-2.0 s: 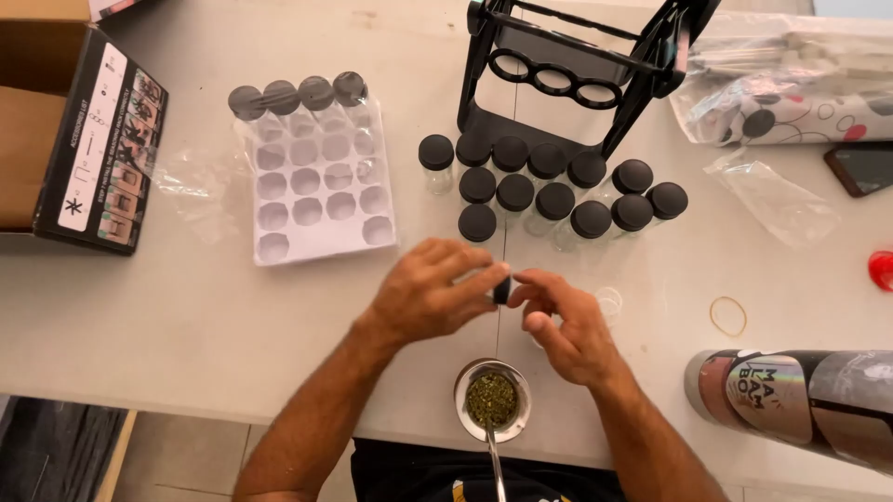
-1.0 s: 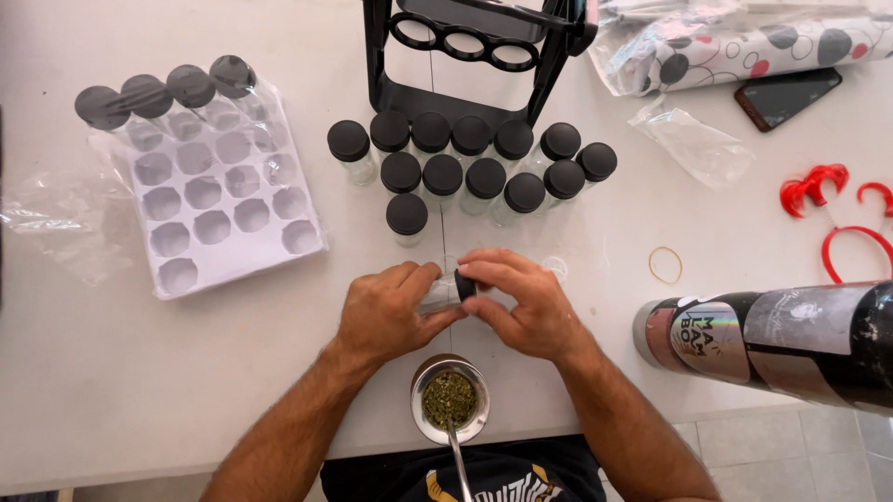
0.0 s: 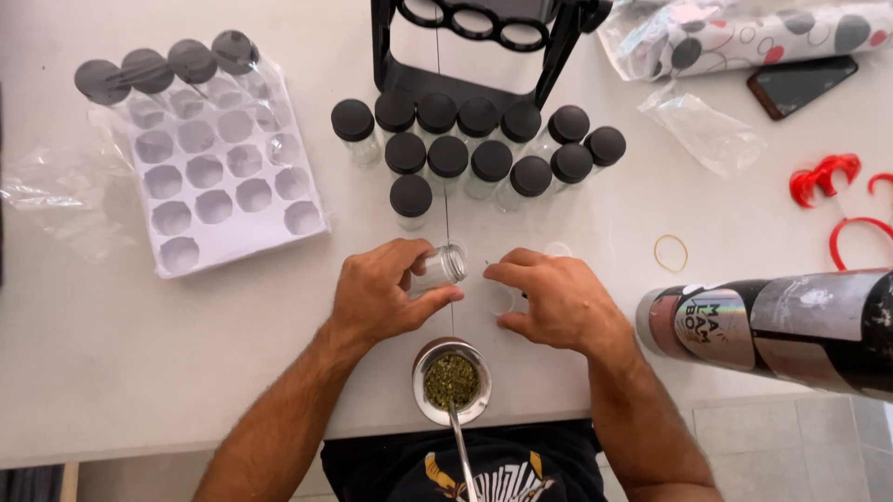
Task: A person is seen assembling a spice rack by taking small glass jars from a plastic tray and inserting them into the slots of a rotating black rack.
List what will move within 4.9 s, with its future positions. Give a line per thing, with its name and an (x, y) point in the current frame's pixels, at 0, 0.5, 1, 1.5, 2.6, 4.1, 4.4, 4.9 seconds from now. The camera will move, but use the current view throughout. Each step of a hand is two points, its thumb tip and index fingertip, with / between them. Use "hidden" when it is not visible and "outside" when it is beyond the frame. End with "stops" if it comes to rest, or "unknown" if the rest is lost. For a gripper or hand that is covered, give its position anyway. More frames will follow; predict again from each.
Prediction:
clear glass spice jar: (435, 268) (440, 273) (440, 261) (439, 259) (444, 251) (452, 267) (439, 260) (454, 265)
black jar lid: (517, 267) (536, 266) (499, 278) (486, 289) (467, 294) (472, 298) (500, 284) (489, 253)
clear plastic sifter cap: (500, 297) (511, 256) (466, 250) (455, 245) (450, 238) (458, 251) (455, 246) hidden
left hand: (459, 287)/(433, 256) (464, 295)/(439, 260) (453, 277)/(443, 249) (451, 270)/(444, 247) (454, 261)/(453, 240) (472, 279)/(462, 252) (453, 279)/(447, 240) (461, 283)/(450, 243)
right hand: (507, 316)/(492, 275) (508, 269)/(504, 237) (469, 270)/(471, 251) (443, 294)/(458, 234) (437, 290)/(451, 222) (438, 289)/(440, 228) (452, 320)/(484, 208) (526, 239)/(475, 217)

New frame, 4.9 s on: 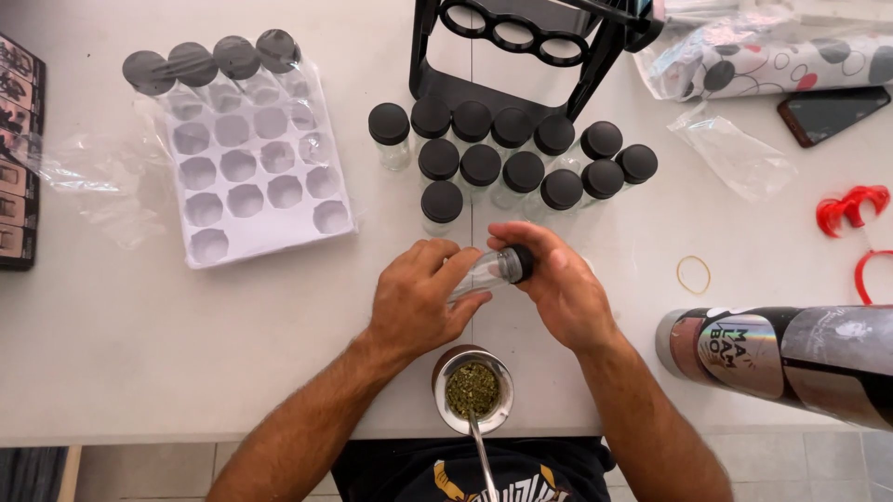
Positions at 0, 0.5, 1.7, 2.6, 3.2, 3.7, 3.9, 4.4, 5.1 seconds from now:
clear glass spice jar: (481, 273) (470, 291) (471, 293) (474, 289) (473, 290) (380, 232) (382, 226) (401, 205) (401, 205)
black jar lid: (519, 264) (510, 285) (511, 284) (519, 280) (512, 284) (383, 200) (381, 207) (398, 183) (398, 183)
left hand: (487, 291)/(479, 251) (484, 304)/(480, 287) (478, 294)/(485, 296) (495, 311)/(489, 266) (489, 321)/(485, 277) (408, 252)/(394, 229) (414, 221)/(383, 186) (392, 215)/(356, 171) (240, 146)/(120, 80)
right hand: (558, 252)/(506, 227) (509, 308)/(498, 260) (511, 311)/(505, 280) (503, 295)/(506, 258) (505, 305)/(499, 257) (539, 304)/(541, 220) (534, 307)/(541, 223) (537, 315)/(540, 236) (525, 316)/(528, 250)

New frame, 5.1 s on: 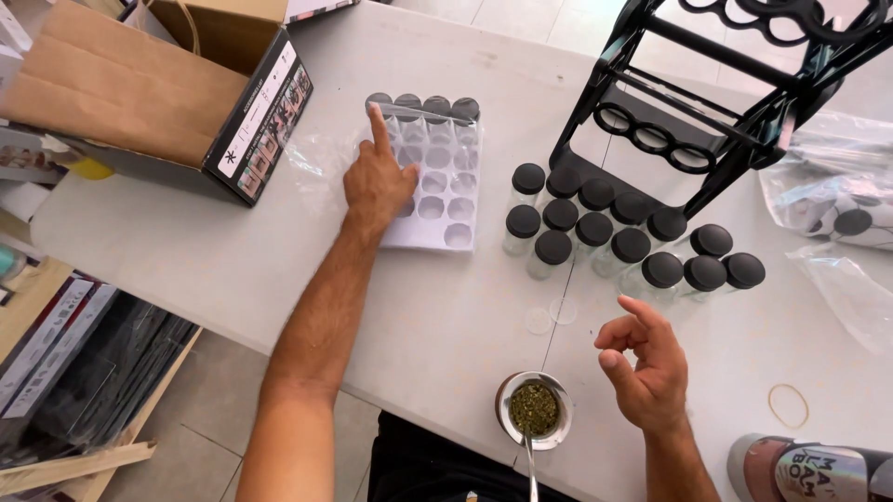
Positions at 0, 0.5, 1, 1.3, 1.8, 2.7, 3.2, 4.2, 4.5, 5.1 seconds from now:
clear glass spice jar: (386, 127) (386, 127) (386, 127) (386, 127) (382, 148) (368, 145) (447, 249) (548, 325) (544, 325) (537, 293)
black jar lid: (380, 105) (380, 105) (380, 105) (380, 105) (378, 128) (360, 124) (465, 224) (582, 322) (582, 320) (597, 319)
clear plastic wrap: (318, 165) (306, 160) (355, 175) (349, 171) (327, 177) stops
left hand: (418, 166)/(370, 105) (391, 119)/(393, 100) (387, 101)/(382, 114) (372, 115)/(350, 114) (384, 146)/(380, 119) (381, 138)/(363, 119) (478, 265)/(479, 205) (556, 345)/(556, 307) (554, 343)/(554, 305) (547, 325)/(539, 284)
right hand: (606, 353)/(623, 301) (599, 357)/(616, 304) (595, 356)/(613, 305) (591, 355)/(610, 305) (582, 354)/(605, 306) (580, 351)/(603, 302) (589, 338)/(599, 303) (584, 326)/(582, 302) (574, 331)/(579, 301) (565, 323)/(565, 300)

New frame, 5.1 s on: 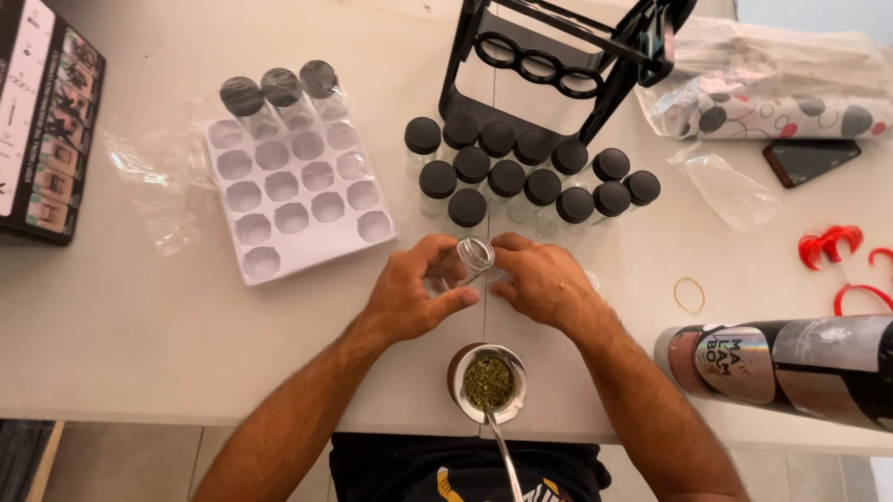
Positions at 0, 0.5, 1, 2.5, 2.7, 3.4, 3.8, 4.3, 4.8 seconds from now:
clear glass spice jar: (460, 264) (468, 266) (474, 265) (480, 281) (478, 285) (477, 289) (479, 288) (482, 291) (537, 269)
black jar lid: (528, 280) (545, 274) (514, 287) (512, 275) (508, 277) (505, 283) (509, 283) (511, 284) (543, 252)
clear plastic sifter cap: (497, 275) (540, 250) (482, 251) (501, 275) hidden hidden hidden hidden hidden
left hand: (480, 298)/(461, 255) (480, 300)/(465, 262) (482, 293)/(473, 262) (490, 306)/(484, 259) (492, 310)/(486, 265) (491, 313)/(486, 264) (492, 314)/(486, 264) (496, 321)/(487, 270) (472, 297)/(468, 242)
right hand: (494, 285)/(488, 261) (550, 259)/(549, 238) (481, 286)/(484, 242) (504, 298)/(509, 247) (510, 297)/(513, 262) (505, 291)/(500, 255) (504, 307)/(502, 255) (497, 310)/(499, 262) (517, 266)/(530, 228)

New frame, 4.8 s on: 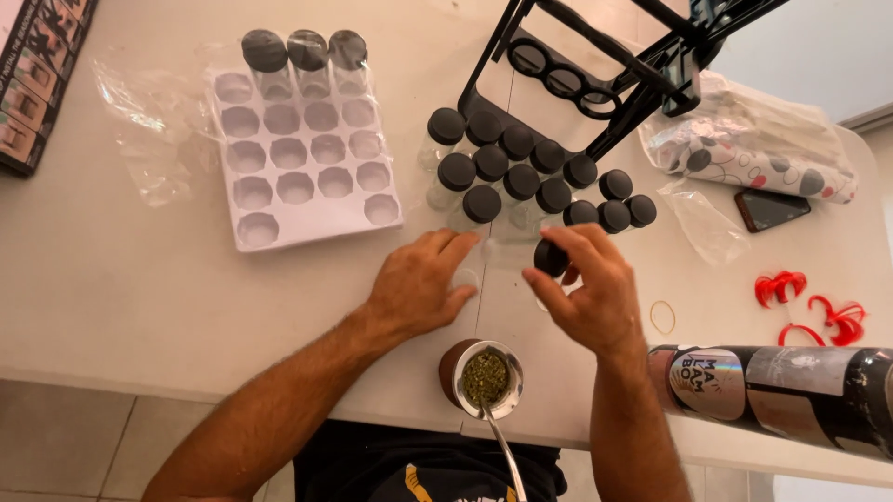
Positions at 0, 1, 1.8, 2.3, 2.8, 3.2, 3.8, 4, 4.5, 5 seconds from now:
clear glass spice jar: (540, 273) (506, 243) stops
black jar lid: (553, 257) (520, 225) stops
clear glass spice jar: (275, 82) (275, 82) (272, 81) (263, 91) (236, 92) (239, 96) (226, 102) (216, 108) (235, 157) (429, 255)
black jar lid: (264, 50) (264, 50) (264, 50) (257, 59) (230, 59) (238, 65) (218, 70) (201, 74) (159, 121) (444, 232)
glass spice jar with black lid: (310, 61) (310, 61) (310, 61) (303, 77) (281, 83) (288, 99) (286, 95) stops
glass spice jar with black lid: (350, 61) (350, 61) (350, 61) (344, 82) (324, 93) (332, 119) (325, 118) stops
white plastic jar tray: (307, 152) (307, 152) (307, 152) (291, 160) (260, 168) (243, 184) (231, 166) (224, 156) stops
clear plastic wrap: (154, 128) (154, 128) (163, 138) (141, 121) (118, 89) (123, 69) (130, 41) (161, 59) stops
clear plastic sifter cap: hidden (466, 281) (466, 281) (466, 281) (466, 281) (466, 281) (466, 281) (466, 281) (466, 281) (501, 281)
left hand: (471, 294)/(476, 238) (308, 142)/(308, 127) (291, 80)/(268, 51) (276, 92)/(264, 69) (255, 96)/(241, 63) (251, 104)/(260, 68) (212, 132)/(236, 44) (197, 138)/(216, 47) (235, 146)/(174, 94) (447, 273)/(445, 213)
right hand: (527, 266)/(545, 231) (575, 290)/(584, 293) (566, 307)/(574, 316) (562, 305)/(567, 314) (564, 303)/(565, 314) (561, 304)/(563, 313) (563, 303)/(566, 312) (562, 303)/(565, 313) (515, 313)/(517, 285) (487, 316)/(479, 275)

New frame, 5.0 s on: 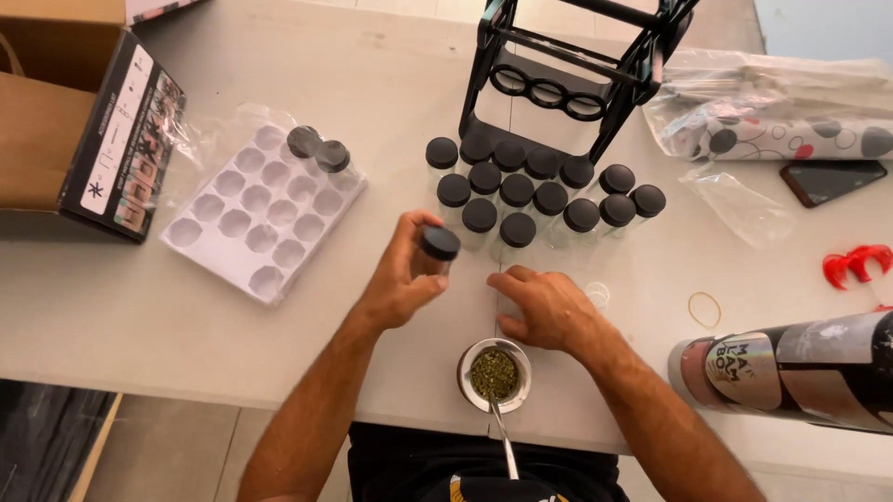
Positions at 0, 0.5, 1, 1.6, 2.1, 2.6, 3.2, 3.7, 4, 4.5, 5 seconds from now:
clear glass spice jar: (428, 265) (454, 277) (466, 280) (485, 293) (486, 298) (488, 292) (488, 280) stops
black jar lid: (440, 243) (477, 265) (487, 270) (510, 287) (512, 293) (529, 284) (512, 297) stops
clear plastic sifter cap: (510, 286) (544, 282) (583, 277) hidden hidden (559, 296) (547, 288) (588, 262) (561, 277) (512, 282) (509, 274)
left hand: (448, 280)/(440, 226) (474, 297)/(477, 251) (480, 303)/(478, 256) (501, 312)/(500, 276) (500, 317)/(498, 280) (500, 318)/(498, 277) (500, 304)/(496, 268) (498, 306)/(494, 271) (500, 307)/(498, 274) (506, 312)/(501, 274) (504, 302)/(502, 274)
right hand: (502, 321)/(490, 282) (506, 320)/(494, 283) (596, 288)/(571, 257) (499, 301)/(500, 278) (504, 324)/(507, 261) (522, 305)/(527, 269) (555, 293)/(543, 276) (595, 251)/(569, 253) (566, 265)/(563, 259) (515, 293)/(521, 280) (502, 293)/(510, 269)

